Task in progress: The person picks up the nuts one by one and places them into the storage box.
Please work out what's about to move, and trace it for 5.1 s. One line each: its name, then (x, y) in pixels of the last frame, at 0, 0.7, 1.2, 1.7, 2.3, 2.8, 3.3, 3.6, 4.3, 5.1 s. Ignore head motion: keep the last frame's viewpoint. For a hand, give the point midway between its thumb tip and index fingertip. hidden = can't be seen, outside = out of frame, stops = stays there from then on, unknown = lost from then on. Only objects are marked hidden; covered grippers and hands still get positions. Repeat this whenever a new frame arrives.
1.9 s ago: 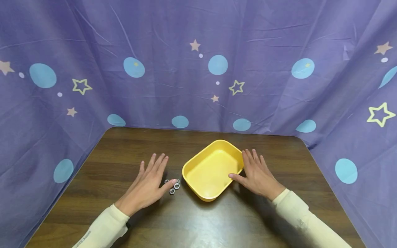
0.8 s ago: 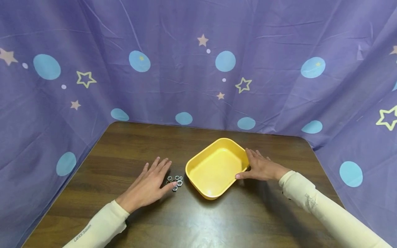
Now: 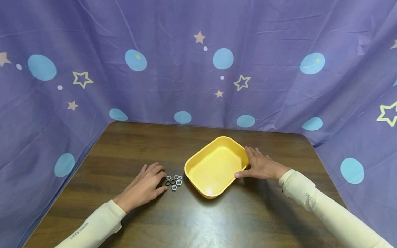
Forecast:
black hex nut: (167, 183) (168, 182) (171, 176) (187, 171) (212, 167) (226, 168) (232, 170) stops
left hand: (163, 182) (164, 182) (165, 176) (183, 170) (207, 167) (221, 167) (226, 170) (226, 171) (227, 169) (199, 157)

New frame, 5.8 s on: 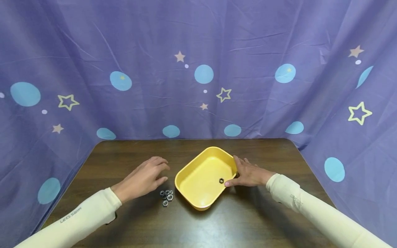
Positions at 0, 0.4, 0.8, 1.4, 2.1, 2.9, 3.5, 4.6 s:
silver hex nut: (162, 193) (162, 193) (162, 193) (162, 192) (161, 193) (163, 169) (170, 164) (198, 166)
left hand: (164, 174) (160, 184) (159, 191) (158, 193) (157, 193) (158, 171) (165, 165) (193, 167)

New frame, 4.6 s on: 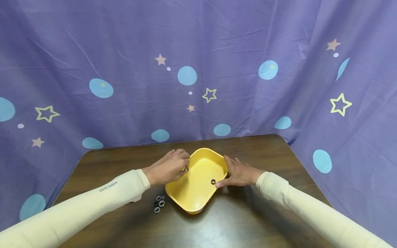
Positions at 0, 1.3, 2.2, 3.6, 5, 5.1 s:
silver hex nut: (186, 169) hidden hidden (214, 174) stops
left hand: (182, 171) (210, 177) (212, 174) (181, 174) (151, 196) (151, 197)

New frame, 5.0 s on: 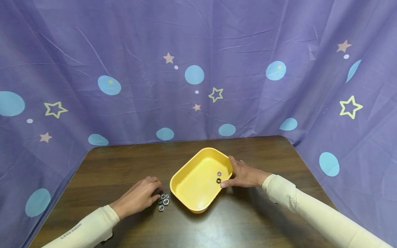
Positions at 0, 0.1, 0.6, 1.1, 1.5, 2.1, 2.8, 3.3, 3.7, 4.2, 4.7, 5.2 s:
silver hex nut: (163, 196) (163, 196) (163, 196) (162, 196) (160, 194) (160, 182) (162, 167) (176, 169) (186, 169) (199, 169) (208, 169) (213, 170)
left hand: (156, 193) (156, 194) (157, 197) (158, 198) (156, 194) (155, 183) (159, 168) (172, 170) (182, 169) (195, 169) (204, 170) (208, 171)

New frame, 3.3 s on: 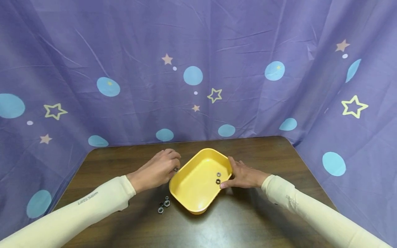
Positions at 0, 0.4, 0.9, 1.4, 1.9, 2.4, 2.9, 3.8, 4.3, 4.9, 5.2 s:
silver hex nut: (176, 169) (186, 170) (199, 170) (207, 170) (212, 171) (215, 173) stops
left hand: (171, 171) (181, 170) (194, 170) (203, 170) (207, 172) (208, 174) (208, 175) (201, 169) (193, 171) (179, 176) (173, 180)

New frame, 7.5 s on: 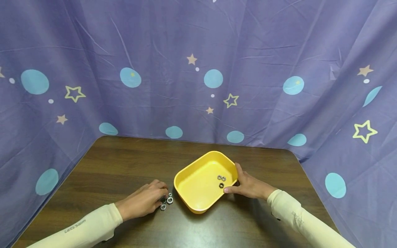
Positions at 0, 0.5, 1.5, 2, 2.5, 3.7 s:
black hex nut: (164, 200) (163, 199) (177, 179) (188, 176) (198, 178) (208, 178)
left hand: (160, 201) (158, 199) (172, 179) (183, 177) (193, 177) (203, 178)

